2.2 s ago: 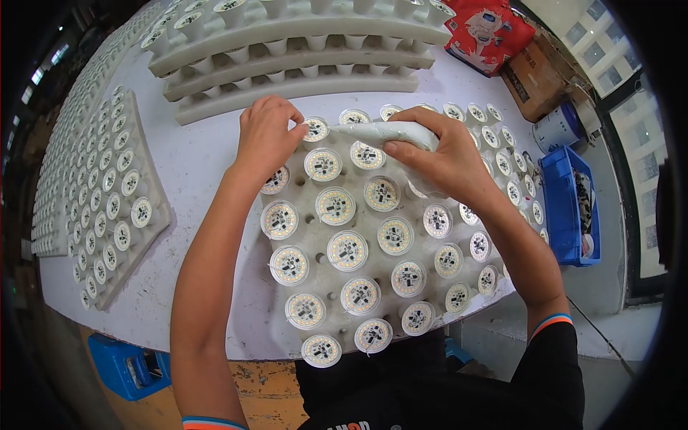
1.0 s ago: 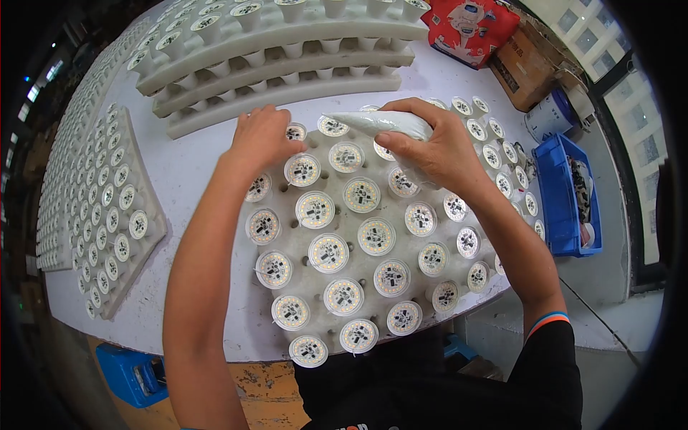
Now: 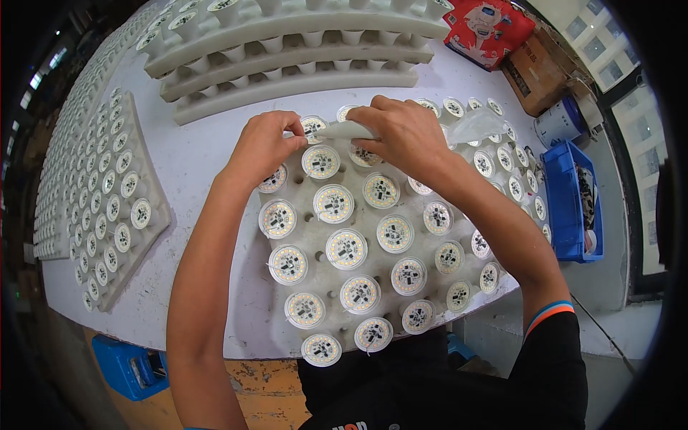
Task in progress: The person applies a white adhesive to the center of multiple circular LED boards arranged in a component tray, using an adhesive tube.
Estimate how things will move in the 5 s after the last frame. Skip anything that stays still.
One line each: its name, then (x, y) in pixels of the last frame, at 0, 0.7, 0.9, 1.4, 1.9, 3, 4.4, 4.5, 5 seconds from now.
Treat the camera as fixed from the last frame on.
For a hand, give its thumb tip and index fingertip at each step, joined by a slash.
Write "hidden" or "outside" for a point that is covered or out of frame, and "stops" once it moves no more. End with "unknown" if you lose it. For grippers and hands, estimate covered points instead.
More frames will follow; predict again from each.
white cone-shaped adhesive tube: (368, 131) (363, 131) (362, 132) (362, 132) (476, 137) (491, 325) (487, 332) (486, 331) (474, 334)
left hand: (301, 143)/(294, 136) (300, 145)/(292, 138) (300, 145)/(292, 138) (300, 144)/(293, 138) (281, 121)/(279, 107) (410, 327)/(413, 323) (393, 315)/(393, 308) (401, 322)/(407, 302) (413, 333)/(419, 301)
right hand: (358, 144)/(358, 122) (356, 145)/(358, 127) (357, 144)/(359, 127) (357, 143)/(360, 128) (479, 151)/(452, 119) (480, 346)/(477, 310) (476, 350)/(478, 319) (476, 351)/(476, 318) (464, 345)/(468, 323)

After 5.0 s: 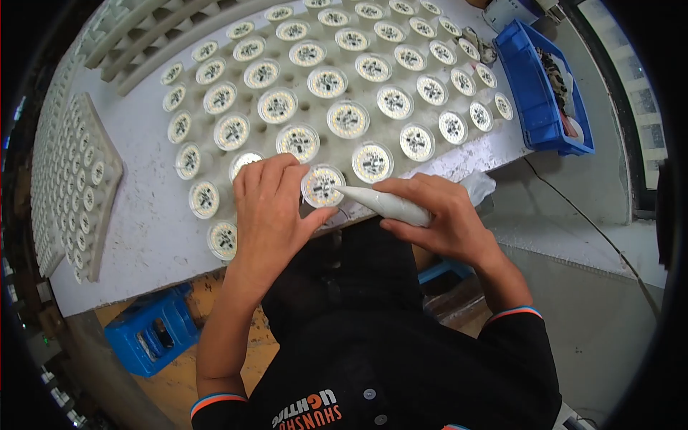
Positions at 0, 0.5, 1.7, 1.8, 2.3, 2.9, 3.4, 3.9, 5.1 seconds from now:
white cone-shaped adhesive tube: (398, 207) (386, 211) (384, 209) (383, 209) (387, 203) (410, 189) (414, 189) (413, 178) (414, 172)
left hand: (323, 215)/(309, 168) (326, 214)/(310, 172) (325, 215)/(312, 169) (326, 214)/(311, 172) (325, 213)/(311, 171) (296, 150)/(302, 129) (299, 134)/(299, 124) (292, 135)/(293, 118) (275, 133)/(265, 132)
right hand: (390, 225)/(381, 190) (385, 221)/(366, 192) (382, 218)/(368, 195) (381, 218)/(368, 195) (379, 224)/(368, 189) (403, 204)/(379, 178) (430, 191)/(381, 181) (416, 190)/(382, 171) (408, 189)/(388, 161)

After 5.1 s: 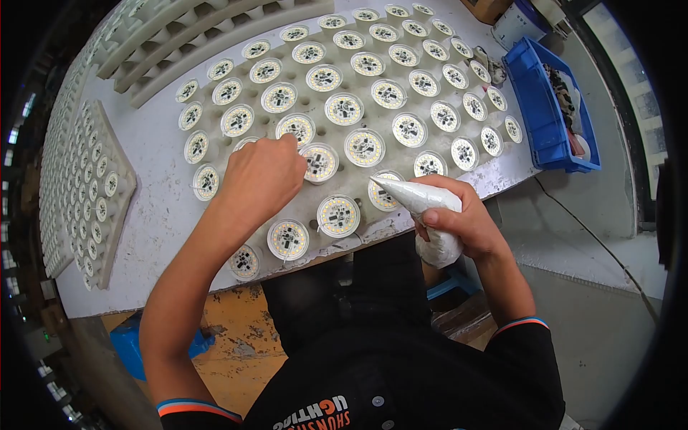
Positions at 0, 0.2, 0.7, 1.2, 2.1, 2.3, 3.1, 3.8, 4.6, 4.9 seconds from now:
white cone-shaped adhesive tube: (428, 202) (426, 201) (424, 201) (424, 199) (367, 190) (365, 191) (365, 192) (374, 189) (392, 173) (391, 173)
left hand: (293, 160)/(283, 158) (288, 163)/(280, 160) (296, 160)/(301, 152) (291, 187)/(333, 154) (311, 196)/(307, 158) (313, 197)/(304, 163) (313, 194)/(311, 157) (302, 187)/(301, 145) (295, 135)/(296, 124) (270, 126)/(262, 120)
right hand: (422, 220)/(403, 190) (420, 220)/(402, 190) (417, 220)/(401, 190) (413, 223)/(401, 189) (366, 201)/(352, 169) (366, 207)/(352, 174) (364, 206)/(354, 178) (366, 206)/(358, 175) (381, 194)/(374, 157) (381, 193)/(374, 157)

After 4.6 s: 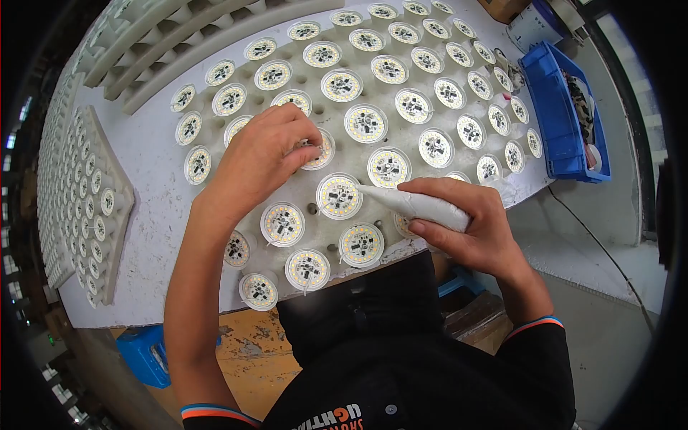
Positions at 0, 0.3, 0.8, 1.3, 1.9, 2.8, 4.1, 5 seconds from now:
white cone-shaped adhesive tube: (426, 207) (424, 207) (409, 180) (367, 174) (366, 172) (370, 171) (415, 164) (421, 157)
left hand: (312, 155)/(313, 143) (281, 142)/(272, 136) (295, 172)/(319, 122) (297, 172)/(301, 131) (300, 173)/(302, 132) (302, 174)/(305, 131) (282, 118)/(282, 109) (289, 132)/(287, 122)
right hand: (413, 230)/(406, 189) (413, 229)/(405, 188) (398, 201)/(392, 156) (366, 187)/(351, 153) (364, 185)/(347, 153) (369, 182)/(356, 155) (400, 185)/(392, 150) (417, 177)/(408, 141)

